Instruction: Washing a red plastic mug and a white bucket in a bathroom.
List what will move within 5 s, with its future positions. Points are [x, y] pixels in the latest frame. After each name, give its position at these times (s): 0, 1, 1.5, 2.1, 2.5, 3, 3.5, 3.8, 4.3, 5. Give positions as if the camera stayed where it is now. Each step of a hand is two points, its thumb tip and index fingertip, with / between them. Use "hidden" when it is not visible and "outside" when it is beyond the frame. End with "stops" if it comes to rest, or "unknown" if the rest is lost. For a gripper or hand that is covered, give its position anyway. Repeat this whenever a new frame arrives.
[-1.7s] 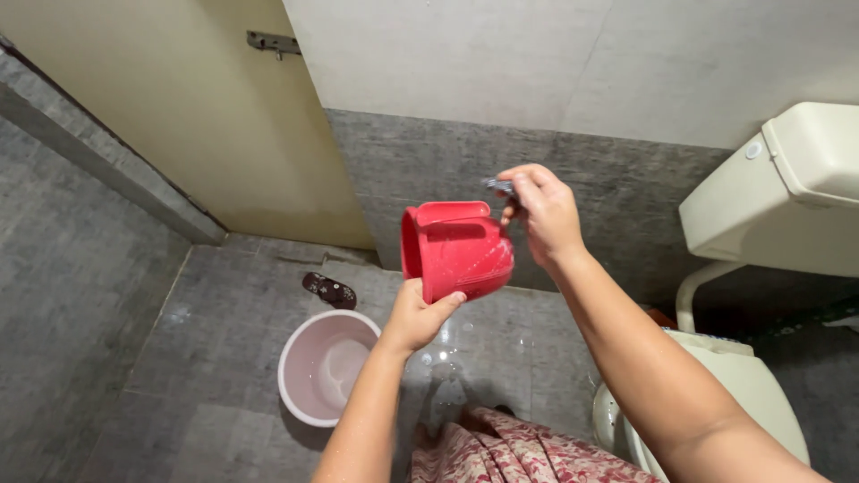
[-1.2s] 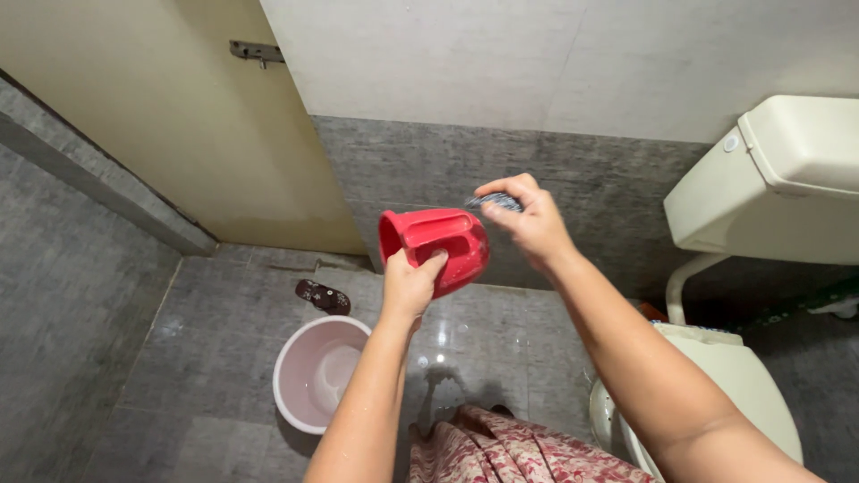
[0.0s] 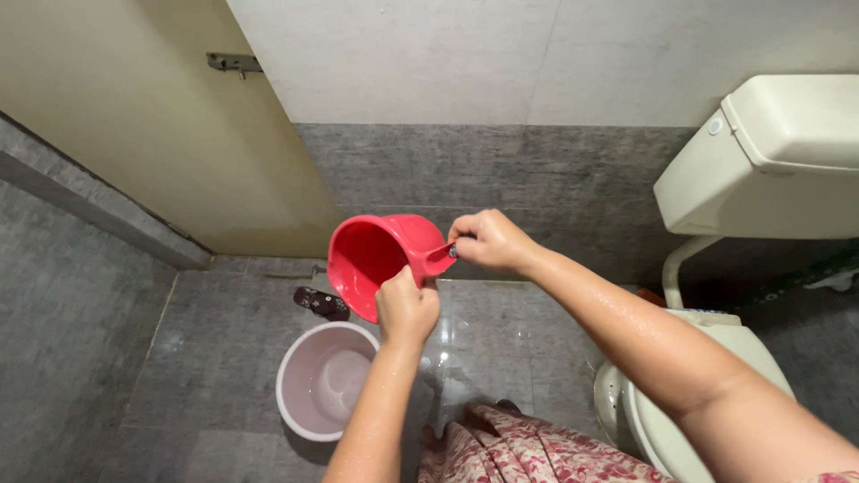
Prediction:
red plastic mug: [385, 262] [385, 252] [368, 261] [372, 271] [365, 254] [382, 267] [360, 249] [355, 264] [382, 266] [358, 246]
steel wool scrubber: [456, 250] [450, 251] [468, 257] [437, 230] [441, 238] [447, 247] [452, 256] [465, 271] [438, 242] [459, 273]
left hand: [428, 274]/[422, 278] [424, 272]/[420, 271] [406, 264]/[398, 271] [410, 265]/[402, 271] [409, 268]/[402, 269] [410, 280]/[405, 274] [409, 264]/[400, 265] [402, 271]/[393, 275] [413, 268]/[407, 265] [407, 285]/[402, 288]
right hand: [459, 248]/[454, 250] [451, 254]/[452, 247] [454, 236]/[450, 252] [429, 232]/[435, 223] [435, 254]/[441, 255] [441, 255]/[450, 257] [438, 237]/[442, 252] [447, 248]/[448, 265] [437, 244]/[438, 227] [444, 247]/[435, 258]

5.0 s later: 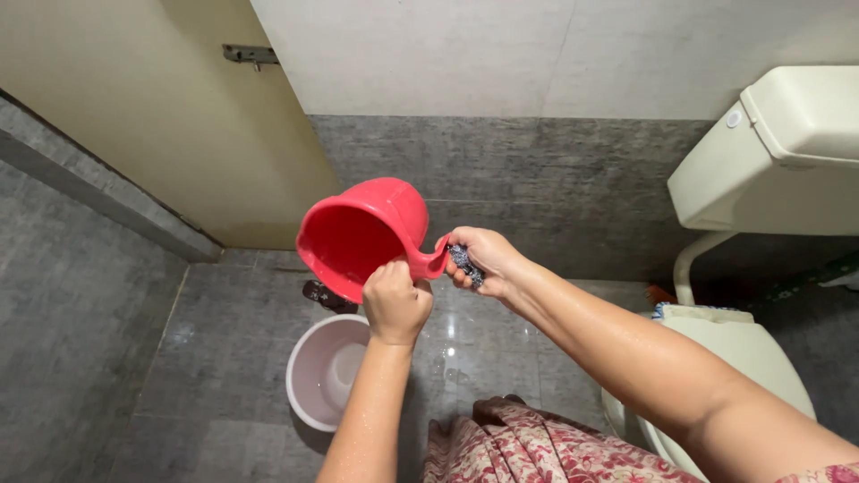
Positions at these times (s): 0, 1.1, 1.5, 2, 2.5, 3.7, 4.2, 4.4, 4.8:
red plastic mug: [366, 236] [364, 239] [374, 254] [378, 240] [364, 243] [371, 249] [417, 258] [423, 269] [433, 283]
steel wool scrubber: [466, 264] [464, 263] [469, 275] [465, 273] [462, 271] hidden [460, 222] [445, 227] [426, 267]
left hand: [415, 275]/[409, 278] [413, 272]/[407, 277] [411, 261]/[405, 263] [417, 255]/[413, 259] [415, 268]/[409, 271] [420, 270]/[417, 274] [387, 249]/[394, 239] [384, 253]/[396, 241] [374, 256]/[398, 244]
right hand: [451, 238]/[442, 249] [446, 242]/[439, 255] [459, 253]/[455, 269] [444, 240]/[448, 240] [447, 246]/[450, 271] [414, 243]/[411, 232] [465, 233]/[459, 212] [444, 235]/[444, 214] [422, 265]/[410, 242]

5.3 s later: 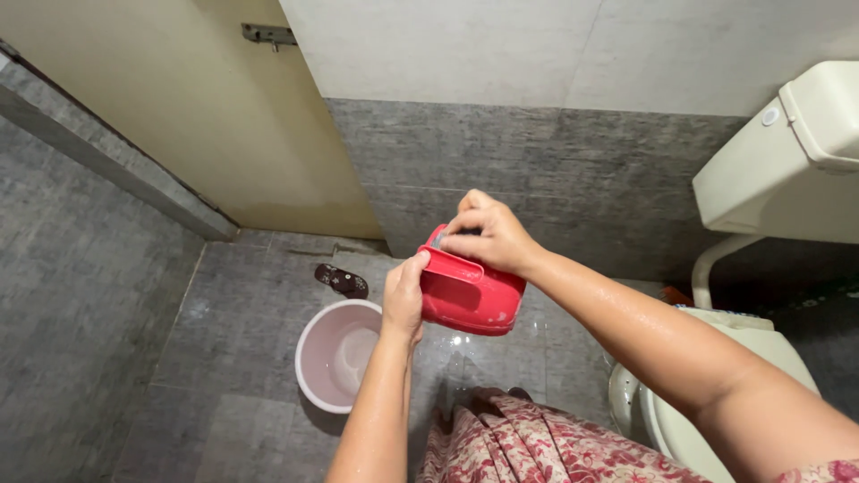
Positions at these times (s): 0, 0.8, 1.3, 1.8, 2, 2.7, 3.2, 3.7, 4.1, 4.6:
red plastic mug: [470, 284] [475, 295] [473, 289] [470, 293] [456, 293] [451, 300] [448, 279] [455, 279] [431, 241] [435, 260]
steel wool scrubber: [451, 237] [452, 239] [467, 219] [423, 250] [444, 237] [421, 254] [477, 212] [470, 198] [464, 186] [455, 170]
left hand: [418, 253]/[438, 259] [417, 261]/[440, 265] [392, 266]/[416, 258] [367, 230]/[412, 257] [356, 237]/[392, 267] [375, 230]/[405, 253] [338, 230]/[389, 256] [364, 215]/[408, 240] [321, 198]/[375, 234] [384, 200]/[395, 231]
right hand: [444, 250]/[442, 238] [449, 238]/[458, 231] [470, 217]/[478, 216] [418, 258]/[429, 239] [435, 241]/[444, 230] [417, 253]/[427, 238] [469, 217]/[478, 211] [414, 250]/[409, 239] [468, 201]/[465, 198] [440, 193]/[439, 182]

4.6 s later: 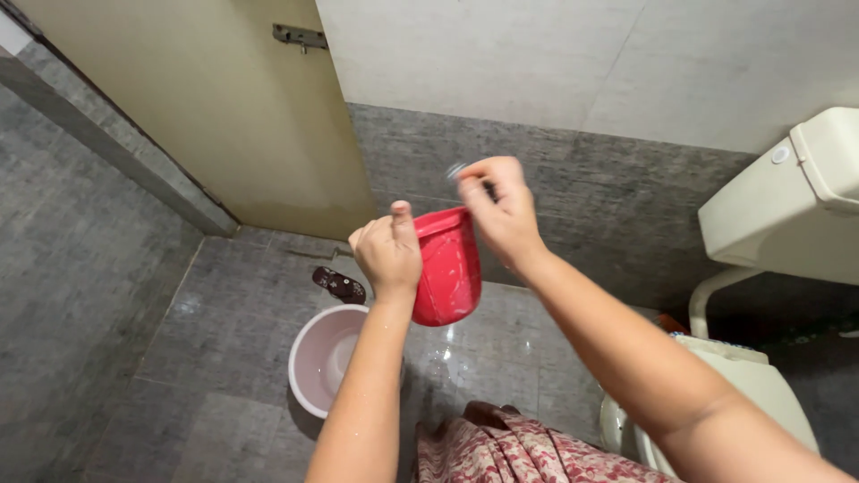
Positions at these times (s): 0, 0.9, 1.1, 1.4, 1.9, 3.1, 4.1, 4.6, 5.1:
red plastic mug: [443, 264] [447, 244] [447, 246] [436, 247] [460, 243] [392, 259] [452, 260] [501, 252] [447, 274]
steel wool scrubber: [470, 178] [424, 267] [438, 269] [457, 271] hidden hidden hidden hidden [463, 292]
left hand: [399, 202]/[405, 234] [414, 239]/[396, 233] [420, 242]/[414, 212] [399, 229]/[413, 201] [415, 224]/[428, 202] [331, 268]/[360, 248] [414, 230]/[403, 254] [460, 241]/[448, 259] [422, 257]/[409, 264]
right hand: [454, 200]/[453, 189] [412, 274]/[417, 258] [416, 283]/[418, 264] [469, 300]/[461, 276] [428, 277]/[431, 275] [390, 304]/[390, 287] [448, 309]/[464, 294] [452, 280]/[462, 279] [471, 327]/[463, 312]

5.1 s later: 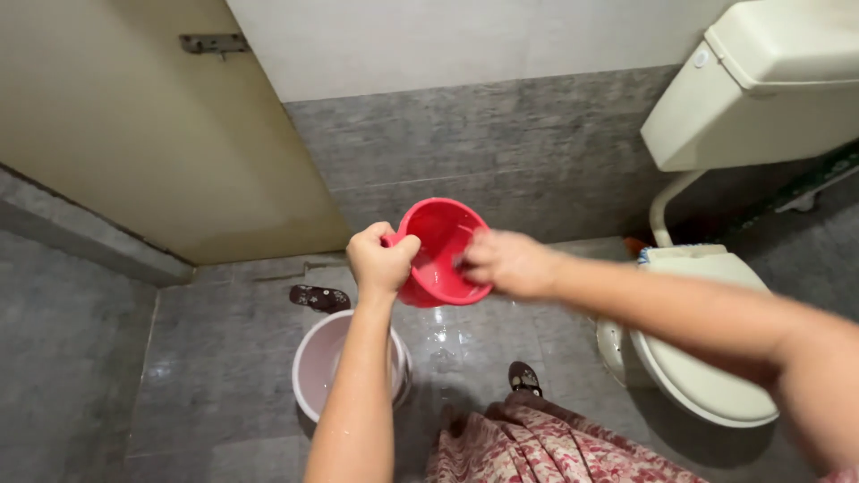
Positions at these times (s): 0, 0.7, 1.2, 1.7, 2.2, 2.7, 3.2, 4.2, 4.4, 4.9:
red plastic mug: [442, 251] [390, 254] [409, 264] [401, 225] [385, 230] [373, 249] [407, 250] [349, 290] [365, 303] [348, 295]
steel wool scrubber: [462, 263] hidden hidden hidden hidden [417, 216] [389, 241] [332, 290] [330, 298] [326, 316]
left hand: [413, 241]/[402, 251] [349, 253]/[330, 234] [355, 258]/[359, 229] [355, 231]/[352, 210] [348, 250]/[340, 221] [341, 272]/[323, 245] [364, 267]/[354, 239] [288, 331]/[312, 301] [293, 337]/[313, 289] [283, 353]/[307, 288]
right hand: [479, 294]/[467, 282] [425, 297]/[416, 292] [448, 255]/[434, 251] [420, 290]/[403, 272] [437, 261]/[429, 259] [450, 244]/[430, 233] [429, 267]/[419, 266] [330, 327]/[309, 317] stops

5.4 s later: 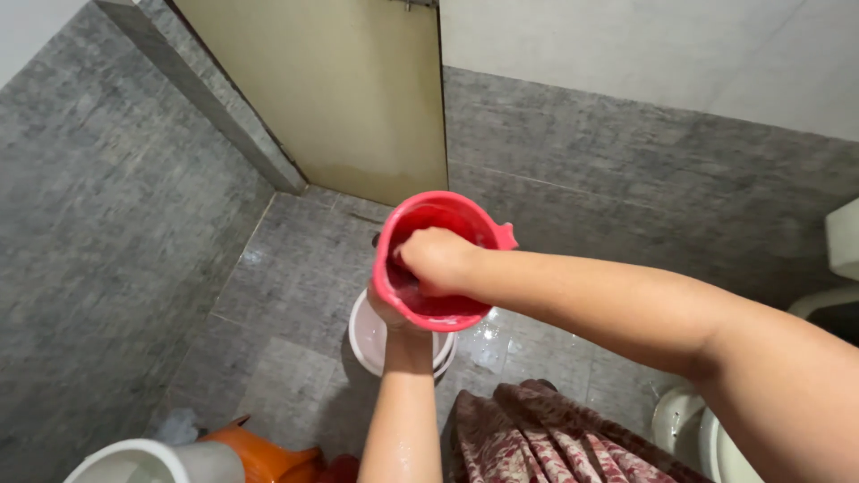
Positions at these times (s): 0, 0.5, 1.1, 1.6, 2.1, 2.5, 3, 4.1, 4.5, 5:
red plastic mug: [439, 260] [438, 274] [440, 271] [425, 249] [439, 207] [449, 212] [480, 216] [480, 229] [474, 246] [446, 240]
steel wool scrubber: [400, 258] [402, 290] [414, 287] [425, 286] hidden hidden hidden [433, 226] hidden hidden
left hand: [368, 280]/[396, 236] [366, 281]/[393, 248] [362, 285]/[395, 247] [354, 275]/[385, 240] [370, 224]/[411, 197] [408, 241]/[415, 223] [485, 263]/[487, 265] [444, 250]/[445, 268] [427, 257]/[429, 262] [406, 247]/[398, 256]
right hand: [417, 286]/[404, 275] [418, 298]/[404, 296] [429, 289]/[433, 286] [414, 288]/[401, 289] [460, 280]/[424, 251] [441, 224]/[432, 223] [446, 208]/[442, 211] [423, 246]/[414, 250] [475, 266]/[472, 265] [439, 303]/[435, 297]

